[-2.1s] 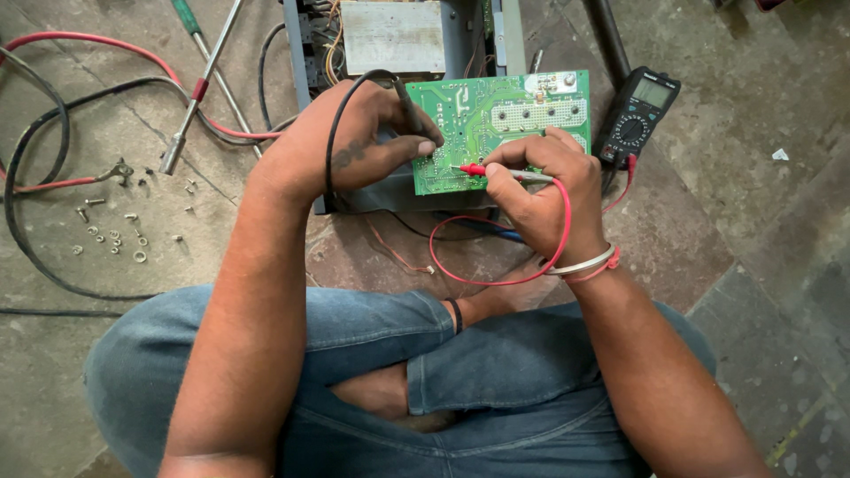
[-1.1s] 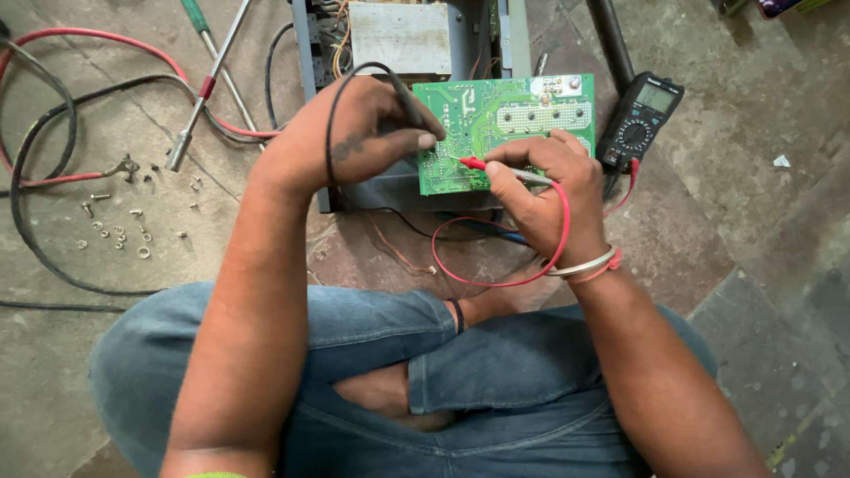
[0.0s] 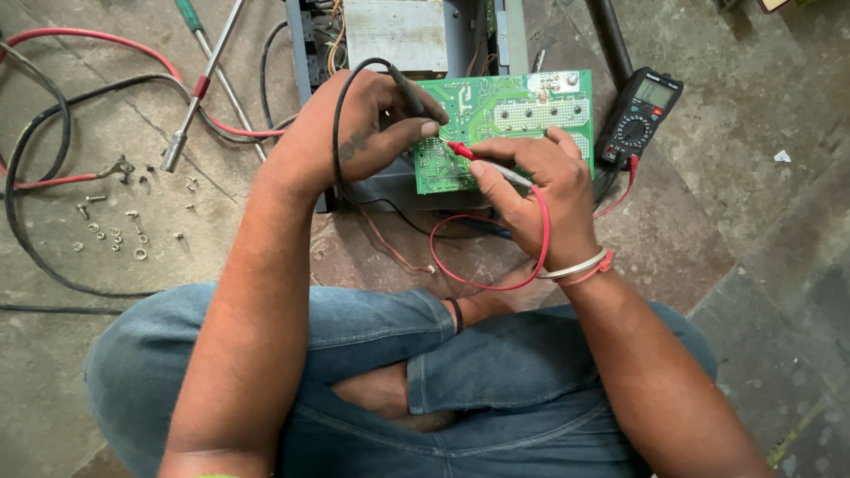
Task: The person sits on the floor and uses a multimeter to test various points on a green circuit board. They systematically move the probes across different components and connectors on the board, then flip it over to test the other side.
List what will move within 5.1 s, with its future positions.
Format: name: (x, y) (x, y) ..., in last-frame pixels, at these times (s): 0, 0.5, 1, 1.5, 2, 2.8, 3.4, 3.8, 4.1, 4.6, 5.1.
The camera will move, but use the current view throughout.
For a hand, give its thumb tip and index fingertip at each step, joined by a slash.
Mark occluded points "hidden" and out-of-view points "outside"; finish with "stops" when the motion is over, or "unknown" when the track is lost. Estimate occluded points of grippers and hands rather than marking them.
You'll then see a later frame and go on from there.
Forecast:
red multimeter probe: (489, 165) (597, 117) (589, 126) (579, 132) (580, 134) (555, 164) (595, 138) (569, 135) (568, 135) (586, 133) (605, 123)
black multimeter probe: (409, 96) (438, 87) (437, 96) (460, 113) (465, 122) (457, 118) stops
left hand: (427, 130)/(435, 116) (463, 106)/(469, 76) (458, 113)/(458, 87) (484, 127)/(484, 105) (483, 132)/(488, 112) (477, 128)/(483, 105) stops
right hand: (475, 168)/(478, 154) (584, 111)/(586, 95) (584, 129)/(584, 104) (575, 139)/(575, 113) (575, 138)/(577, 113) (548, 175)/(551, 154) (584, 149)/(585, 129) (562, 149)/(567, 124) (559, 150)/(565, 125) (578, 138)/(583, 115) (603, 132)/(603, 111)

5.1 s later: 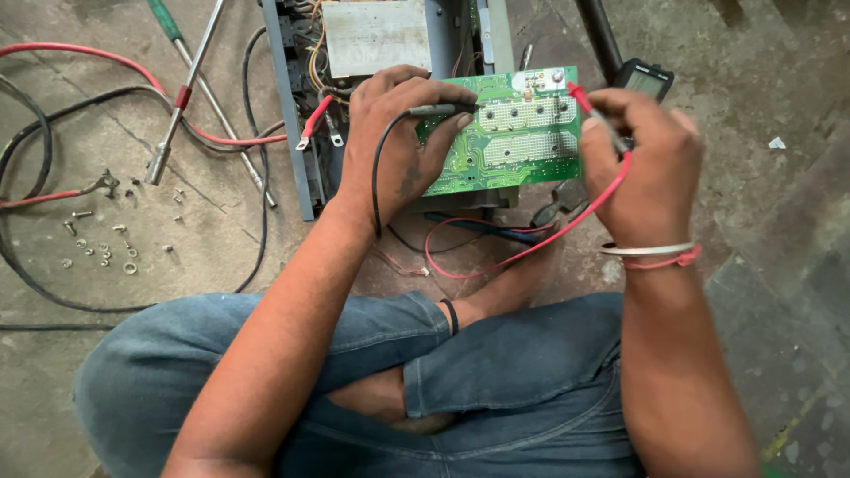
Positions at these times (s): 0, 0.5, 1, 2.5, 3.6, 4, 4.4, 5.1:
red multimeter probe: (596, 116) (586, 119) (550, 132) (603, 156) (564, 166) (540, 178) (555, 167) (563, 163)
right hand: (595, 125)/(595, 104) (579, 131)/(579, 109) (541, 143)/(542, 123) (606, 160)/(596, 157) (538, 159)/(529, 151) (522, 164)/(522, 160) (528, 150)/(524, 148) (525, 151)/(520, 153)

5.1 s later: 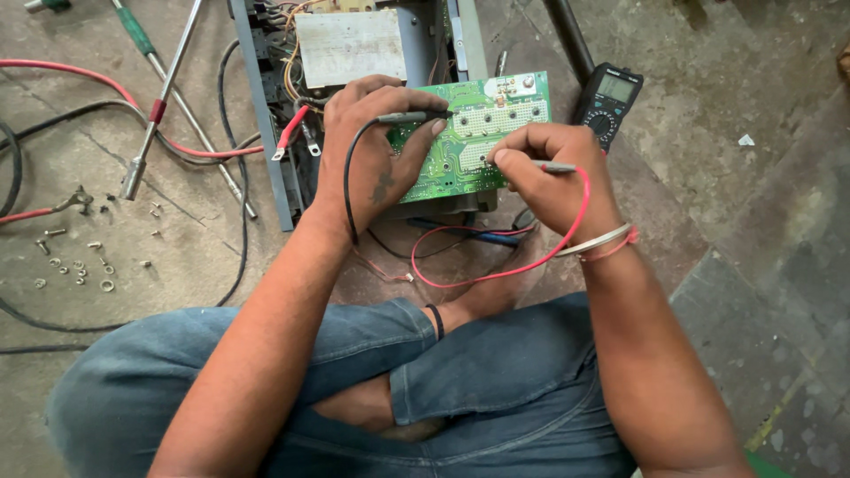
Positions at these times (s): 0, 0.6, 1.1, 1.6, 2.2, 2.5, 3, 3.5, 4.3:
red multimeter probe: (537, 165) (493, 203) (502, 204) (609, 121) (642, 136) (603, 164) (538, 249) (612, 401) (709, 127)
black multimeter probe: (412, 117) (410, 115) (413, 115) (400, 113) (340, 238) (350, 284) (416, 238) (518, 333) (378, 153)
left hand: (436, 131)/(436, 104) (434, 129)/(433, 102) (435, 131)/(434, 104) (425, 126)/(428, 99) (386, 201)/(392, 191) (366, 260)/(372, 252) (446, 242)/(442, 223) (552, 321)/(561, 294) (386, 129)/(402, 105)
right hand: (499, 155)/(495, 156) (471, 194)/(480, 181) (483, 199)/(491, 178) (577, 110)/(583, 78) (628, 119)/(618, 113) (582, 166)/(589, 145) (511, 267)/(523, 233) (581, 427)/(591, 363) (694, 131)/(678, 120)

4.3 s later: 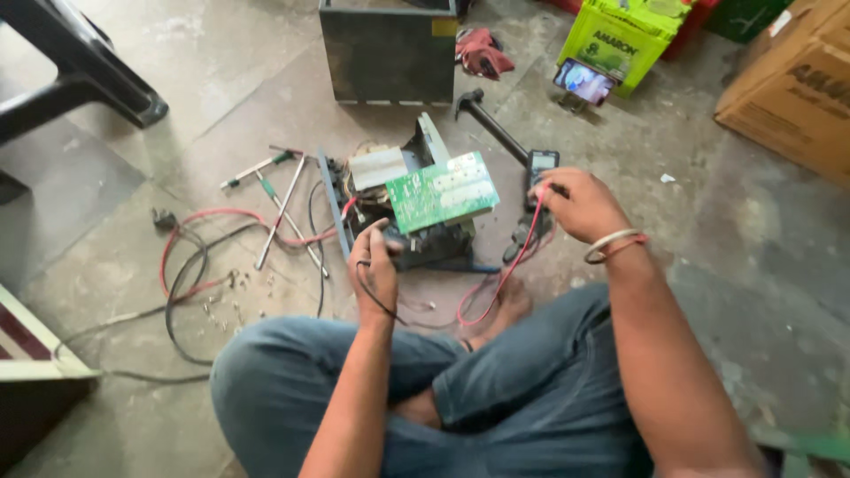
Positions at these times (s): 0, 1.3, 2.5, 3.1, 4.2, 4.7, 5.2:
green circuit board with heat sinks: (442, 193) (412, 200) (408, 216) (394, 229) (435, 232) (424, 225) (423, 222)
red multimeter probe: (551, 189) (512, 199) (484, 221) (459, 235) (492, 237) (481, 230) (479, 224)
black multimeter probe: (376, 246) hidden (350, 272) (351, 283) (393, 300) (388, 293) (389, 292)
left hand: (375, 231)/(386, 222) (348, 233)/(348, 216) (352, 241)/(364, 220) (338, 249)/(350, 237) (388, 252)/(393, 241) (377, 246)/(382, 237) (378, 245)/(386, 239)
right hand: (542, 192)/(535, 190) (485, 179)/(481, 166) (459, 217)/(452, 208) (434, 242)/(431, 231) (472, 248)/(470, 242) (464, 236)/(469, 227) (462, 234)/(473, 225)

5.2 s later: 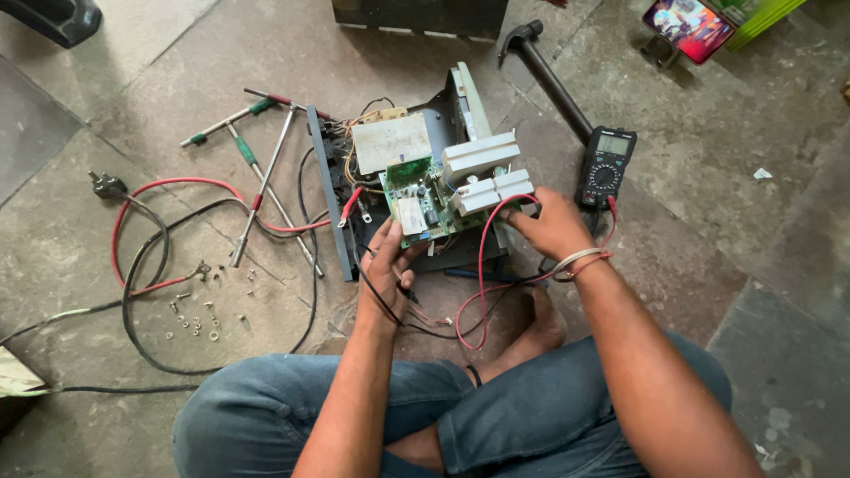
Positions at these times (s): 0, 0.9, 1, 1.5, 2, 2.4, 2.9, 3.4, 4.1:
red multimeter probe: (527, 203) (517, 245) (516, 251) (507, 287) (448, 290) (469, 278) (556, 209) (677, 167) (580, 145)
black multimeter probe: (404, 289) (397, 292) (398, 293) (353, 277) (380, 311) (408, 281) (336, 253) (345, 248) (387, 262)
left hand: (392, 228)/(402, 213) (363, 227)/(390, 224) (367, 226)/(392, 224) (376, 273)/(381, 243) (389, 279)/(416, 213) (436, 271)/(438, 247) (364, 238)/(360, 213) (383, 234)/(375, 211) (417, 252)/(420, 237)
right hand: (503, 215)/(517, 200) (499, 424)/(445, 372) (502, 447)/(443, 385) (502, 299)/(488, 267) (429, 312)/(437, 285) (460, 290)/(464, 275) (538, 204)/(529, 167) (700, 151)/(738, 117) (636, 122)/(595, 118)

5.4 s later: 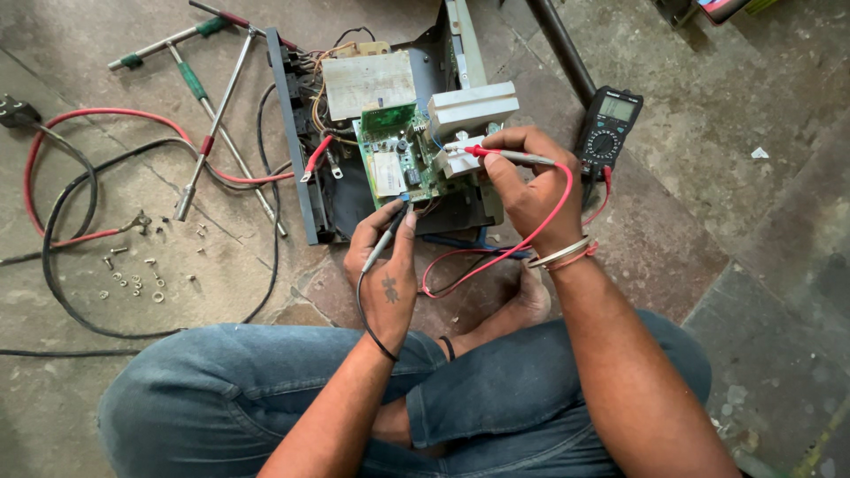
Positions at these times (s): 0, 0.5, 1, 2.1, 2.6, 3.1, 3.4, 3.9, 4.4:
red multimeter probe: (509, 155) (509, 155) (508, 149) (487, 166) stops
right hand: (493, 156)/(489, 147) (492, 155)/(488, 147) (490, 147)/(490, 144) (469, 161)/(466, 140) stops

